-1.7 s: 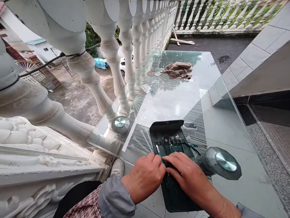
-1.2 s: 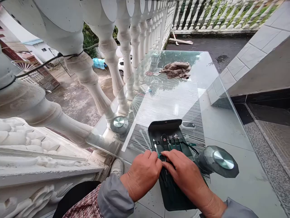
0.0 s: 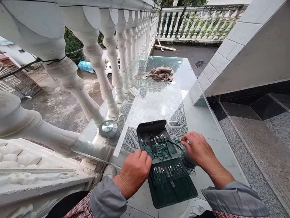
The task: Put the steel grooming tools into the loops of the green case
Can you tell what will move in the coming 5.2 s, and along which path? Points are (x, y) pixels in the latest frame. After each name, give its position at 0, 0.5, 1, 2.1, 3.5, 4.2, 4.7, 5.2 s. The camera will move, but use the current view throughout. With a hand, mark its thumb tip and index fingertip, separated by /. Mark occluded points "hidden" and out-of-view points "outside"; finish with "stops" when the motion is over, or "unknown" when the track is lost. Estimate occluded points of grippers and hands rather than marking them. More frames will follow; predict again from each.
green-handled flat-tipped scissors: (179, 142) (178, 142) (192, 137) (182, 142) (148, 154) (149, 154) (149, 153) (148, 150)
left hand: (143, 159)/(146, 167) (143, 159)/(147, 166) (142, 159)/(147, 166) (156, 169)/(156, 165) (151, 170)/(152, 165) (151, 171)/(151, 169) (151, 171)/(151, 167) (151, 170)/(151, 166)
right hand: (182, 141)/(183, 143) (181, 141)/(180, 143) (192, 137)/(193, 139) (185, 145)/(180, 137) (157, 161)/(149, 162) (154, 156)/(154, 163) (153, 157)/(153, 164) (154, 154)/(154, 153)

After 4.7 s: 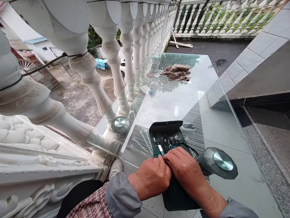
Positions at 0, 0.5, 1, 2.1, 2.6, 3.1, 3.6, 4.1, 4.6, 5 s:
green-handled flat-tipped scissors: (162, 152) (161, 150) (160, 147) stops
left hand: (164, 170)/(164, 166) (164, 170)/(164, 166) (164, 170)/(164, 166) (163, 170)/(165, 163) (163, 169)/(165, 162) (176, 184)/(176, 175) outside/(197, 210) (174, 148)/(172, 150) (159, 149)/(154, 149) (158, 147)/(154, 149)
right hand: (167, 157)/(167, 164) (167, 154)/(167, 153) (166, 152)/(165, 152) (165, 155)/(160, 149) (176, 153)/(165, 146) (188, 151)/(178, 143) (219, 158)/(209, 147) (217, 158)/(207, 146) (195, 150)/(189, 143) (198, 154)/(192, 147)

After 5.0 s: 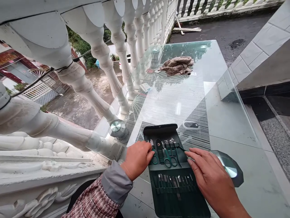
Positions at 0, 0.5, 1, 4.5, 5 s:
left hand: (152, 152)/(148, 154) (152, 151)/(149, 154) (151, 152)/(148, 154) (187, 201)/(171, 197) (195, 208)/(174, 205)
right hand: (191, 161)/(185, 153) (160, 176)/(156, 165) (156, 175)/(154, 168) unknown

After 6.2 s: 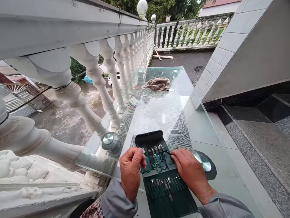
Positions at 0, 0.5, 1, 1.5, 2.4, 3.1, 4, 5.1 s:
green-handled cuticle nipper: (168, 155) (169, 159) (192, 149) (193, 143) (196, 146) stops
small green nail clipper: (161, 153) (161, 153) (161, 153) (161, 153) (161, 153) (159, 145) (168, 138) (187, 144)
small green slanted nail clipper: (157, 154) (157, 154) (157, 154) (157, 154) (157, 154) (157, 154) (157, 154) (162, 144)
left hand: (141, 149)/(143, 160) (151, 146)/(154, 158) (151, 148)/(152, 160) (147, 151)/(149, 163) (145, 157)/(146, 170) (148, 156)/(149, 169) (166, 185)/(165, 179) (162, 181)/(165, 172)
right hand: (173, 155)/(172, 156) (176, 162)/(176, 167) (199, 153)/(197, 155) (195, 145)/(194, 143) (159, 153)/(158, 147) (154, 142)/(155, 141) (173, 132)/(172, 134) (162, 144)/(161, 145)

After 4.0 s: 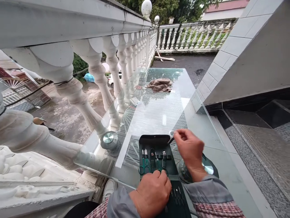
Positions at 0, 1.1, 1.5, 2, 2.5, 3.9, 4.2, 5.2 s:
small green nail clipper: (171, 140) (196, 147) stops
small green slanted nail clipper: (164, 160) (165, 146) (182, 143) (184, 146) (187, 141) (196, 149) stops
green-handled long scissors: (158, 163) (158, 163) (158, 163) (158, 163) (158, 163) (163, 168) (166, 169) (187, 151)
left hand: (167, 188)/(166, 182) (164, 183)/(167, 175) (164, 183)/(167, 175) (165, 185)/(167, 175) (164, 184)/(167, 175) (158, 184)/(159, 180) (159, 183)/(160, 177) (159, 181)/(161, 176)
right hand: (177, 133)/(176, 135) (164, 146)/(163, 146) (183, 136)/(181, 137) (187, 138)/(187, 141) (186, 148)/(183, 145) (169, 169)/(170, 175) (176, 173)/(176, 180) (192, 156)/(193, 162)

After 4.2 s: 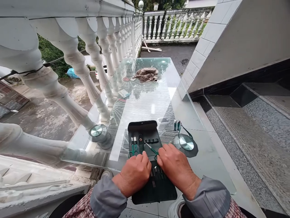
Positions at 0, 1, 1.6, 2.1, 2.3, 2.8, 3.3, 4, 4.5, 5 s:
green-handled long scissors: (153, 151) (171, 133) (173, 131) (174, 134) stops
large dark nail clipper: (141, 144) (141, 144) (141, 144) (141, 144) (141, 144) (141, 144) (141, 144) (141, 145) (139, 142) (135, 136)
left hand: (147, 164)/(148, 159) (146, 163)/(148, 158) (146, 164)/(148, 158) (145, 164)/(148, 158) (145, 164)/(149, 158) (148, 165)/(149, 158) (128, 152)/(129, 156) (134, 159)/(134, 163) (134, 158)/(134, 162) (135, 158)/(136, 157)
right hand: (161, 153)/(162, 158) (176, 136)/(176, 141) (176, 129)/(175, 125) (176, 134)/(174, 129) (186, 132)/(184, 126) (174, 138)/(172, 131) (153, 150)/(150, 150) (144, 154)/(141, 146) (142, 140)/(140, 134) (132, 144)/(133, 141)

